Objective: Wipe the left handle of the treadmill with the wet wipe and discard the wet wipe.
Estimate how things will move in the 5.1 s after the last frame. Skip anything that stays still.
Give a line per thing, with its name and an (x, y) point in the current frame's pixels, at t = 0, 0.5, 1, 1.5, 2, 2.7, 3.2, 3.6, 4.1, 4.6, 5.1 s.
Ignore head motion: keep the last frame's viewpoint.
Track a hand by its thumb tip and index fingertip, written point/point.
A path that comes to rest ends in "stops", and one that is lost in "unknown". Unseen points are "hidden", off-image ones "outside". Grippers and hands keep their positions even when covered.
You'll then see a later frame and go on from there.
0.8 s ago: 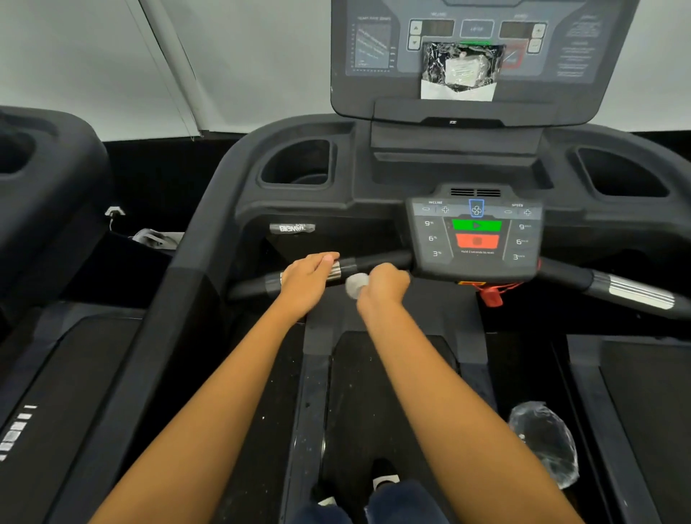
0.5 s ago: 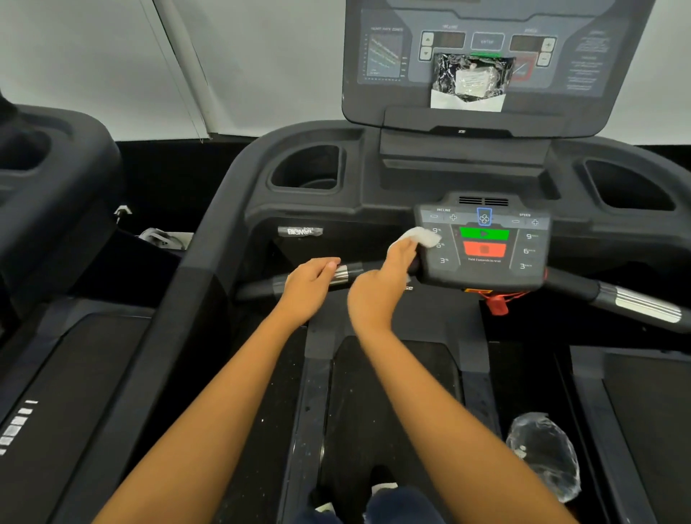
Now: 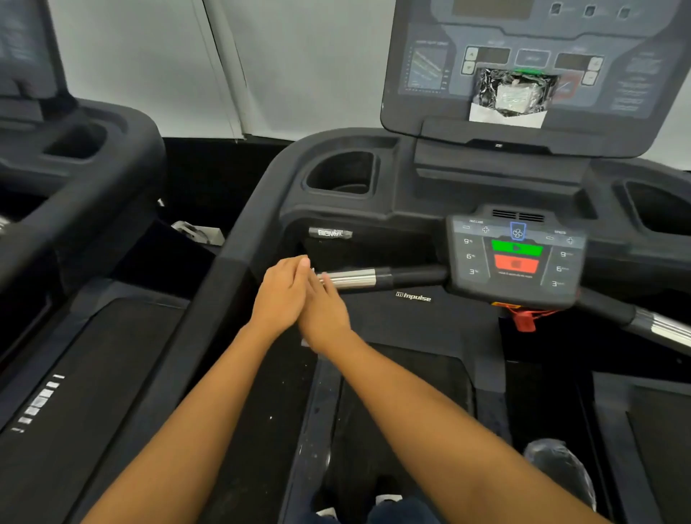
white wet wipe: (307, 341) (373, 261) (360, 259) (401, 206) (628, 49) outside outside outside (641, 482) (597, 511) (575, 496)
left hand: (303, 260)/(314, 263) (343, 275)/(344, 264) (333, 281)/(342, 276) (363, 187)/(379, 182) (575, 3)/outside outside outside (671, 300)/outside (633, 449)/(650, 457) (575, 468)/(573, 451) (557, 467)/(554, 445)
right hand: (299, 308)/(291, 266) (355, 292)/(353, 257) (348, 311)/(343, 270) (418, 179)/(398, 186) outside outside outside outside/(680, 273) (662, 480)/(649, 461) (599, 516)/(598, 504) (585, 501)/(610, 502)

